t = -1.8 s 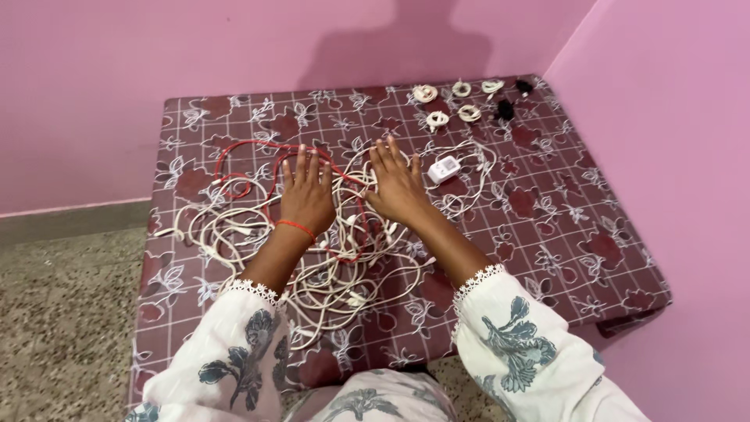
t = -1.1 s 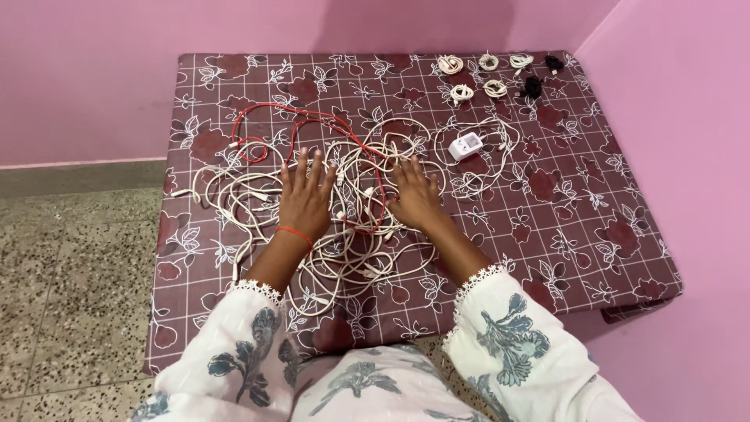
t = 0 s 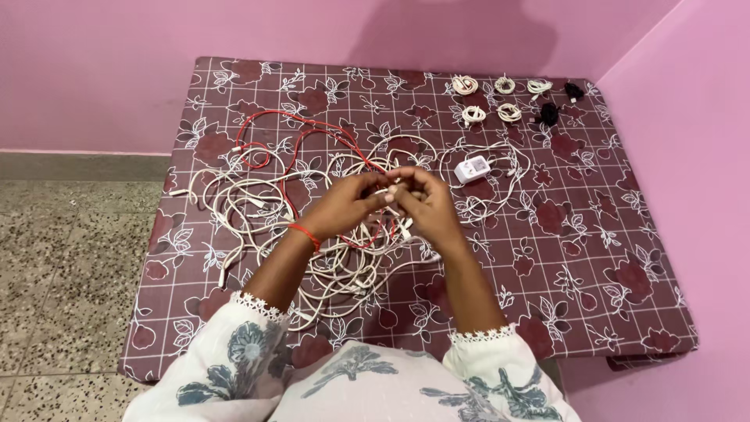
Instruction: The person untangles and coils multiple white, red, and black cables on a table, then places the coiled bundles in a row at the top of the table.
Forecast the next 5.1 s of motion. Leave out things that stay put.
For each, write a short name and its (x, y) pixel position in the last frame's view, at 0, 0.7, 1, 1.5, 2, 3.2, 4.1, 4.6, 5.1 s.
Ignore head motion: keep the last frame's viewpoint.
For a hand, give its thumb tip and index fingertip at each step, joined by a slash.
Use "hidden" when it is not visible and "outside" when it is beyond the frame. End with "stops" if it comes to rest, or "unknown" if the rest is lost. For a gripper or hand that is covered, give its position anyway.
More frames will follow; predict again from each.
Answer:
white charging cable: (390, 202) (369, 199) (363, 201) (341, 196) (348, 136) (290, 150) (395, 149) (353, 192) (384, 142)
left hand: (389, 197)/(392, 190) (367, 183)/(368, 184) (351, 166)/(356, 172) (195, 145)/(210, 144) (283, 158)/(273, 150) (138, 118)/(145, 141) (313, 158)/(311, 173) (344, 197)/(328, 204) (275, 181)/(268, 203)
right hand: (392, 192)/(387, 181) (366, 223)/(361, 207) (353, 230)/(355, 227) (430, 213)/(430, 209) (387, 154)/(391, 153) (416, 215)/(414, 218) (415, 176)/(432, 153) (364, 196)/(362, 190) (462, 135)/(459, 137)

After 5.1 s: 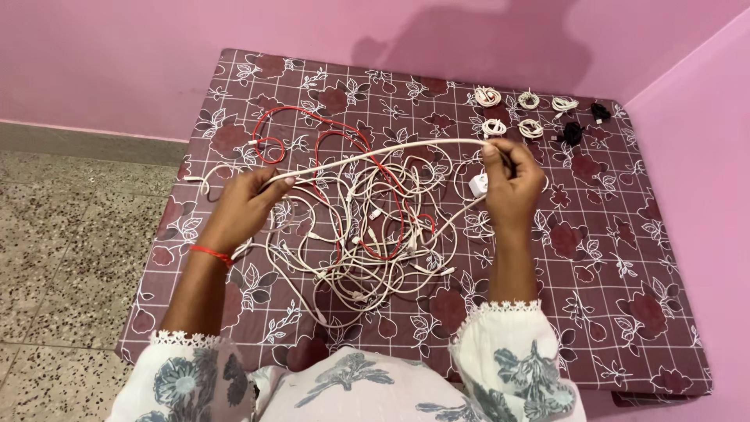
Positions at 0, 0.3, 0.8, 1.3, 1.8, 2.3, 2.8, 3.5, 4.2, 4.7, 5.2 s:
white charging cable: (404, 147) (397, 148) (362, 172) (365, 177) (347, 184) (341, 177) (357, 184) (349, 173) (345, 175) (358, 187) (348, 195)
left hand: (293, 179)/(284, 200) (329, 179)/(324, 196) (348, 176)/(328, 200) (348, 169)/(372, 179) (348, 161)/(370, 151) (347, 160)/(356, 147) (358, 165)/(357, 203) (348, 137)/(386, 157) (356, 161)/(355, 181) (362, 161)/(356, 212) (349, 169)/(363, 212)
right hand: (484, 145)/(481, 147) (443, 157)/(456, 131) (379, 172)/(375, 164) (382, 178)/(382, 175) (362, 204)/(360, 199) (356, 211)/(355, 205) (359, 187)/(365, 176) (367, 184)/(359, 188) (353, 208)/(351, 205) (371, 190)/(365, 182) (372, 187)/(365, 188)

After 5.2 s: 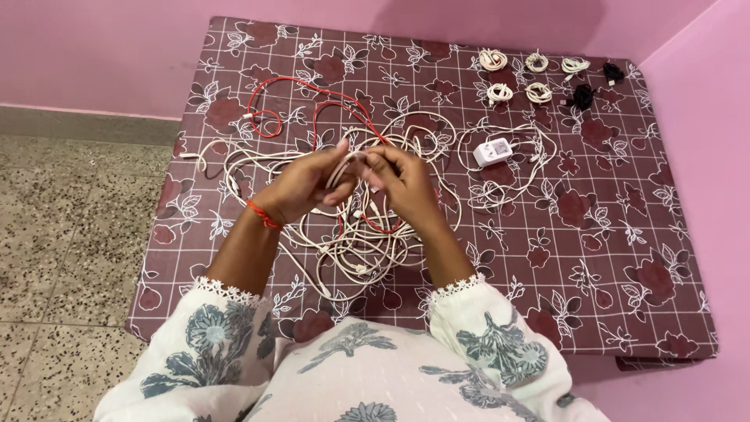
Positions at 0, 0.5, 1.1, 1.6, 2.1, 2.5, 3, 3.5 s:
white charging cable: (343, 168) (333, 131) (363, 171) (358, 178) (349, 144) (339, 138) (361, 179) (364, 177)
left hand: (343, 140)/(359, 185) (344, 139)/(351, 106) (366, 147)/(344, 195) (366, 151)/(381, 203) (364, 137)/(386, 135) (360, 145)/(359, 135) (362, 154)/(342, 201) (361, 153)/(381, 209)
right hand: (368, 159)/(361, 161) (342, 190)/(341, 189) (369, 170)/(369, 163) (375, 163)/(366, 155) (363, 176)/(362, 183) (358, 195)/(353, 184) (368, 178)/(372, 168) (388, 160)/(386, 155)

